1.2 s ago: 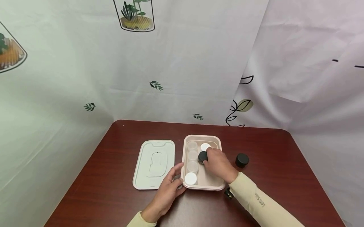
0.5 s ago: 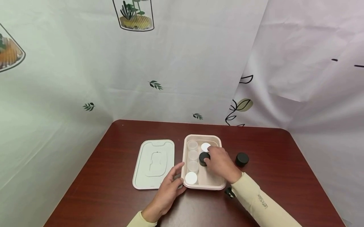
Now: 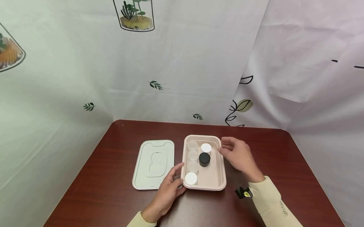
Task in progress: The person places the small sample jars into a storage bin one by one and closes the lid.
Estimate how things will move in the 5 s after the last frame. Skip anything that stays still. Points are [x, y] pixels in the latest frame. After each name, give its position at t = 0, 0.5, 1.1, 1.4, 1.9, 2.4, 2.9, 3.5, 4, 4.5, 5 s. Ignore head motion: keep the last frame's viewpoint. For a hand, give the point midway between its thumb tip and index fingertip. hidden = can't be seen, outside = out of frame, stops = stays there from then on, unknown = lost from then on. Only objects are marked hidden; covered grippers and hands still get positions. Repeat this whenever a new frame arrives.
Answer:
small black jar: [242, 160] [242, 160] [242, 161] [242, 161] [241, 157] [233, 151] [217, 154] [206, 163] [205, 166] [204, 169] [204, 171]
right hand: [219, 145] [244, 149] [243, 160] [242, 161] [242, 156] [233, 150] [217, 154] [205, 163] [203, 169] [204, 172] [205, 172]

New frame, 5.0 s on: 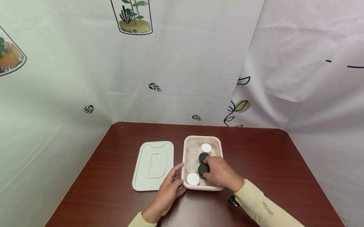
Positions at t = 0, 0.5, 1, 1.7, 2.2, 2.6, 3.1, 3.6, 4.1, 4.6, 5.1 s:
white plastic bin lid: [154, 165] [154, 165] [154, 165] [154, 165] [153, 165] [148, 166] [146, 157] [178, 149] [201, 145] [208, 130] [207, 149]
left hand: [181, 174] [181, 174] [156, 170] [124, 177] [128, 179] [124, 181] [119, 174] [151, 161] [175, 155] [178, 135] [181, 145]
right hand: [204, 172] [201, 166] [180, 171] [163, 181] [165, 180] [163, 180] [163, 170] [200, 142] [225, 131] [234, 133] [231, 156]

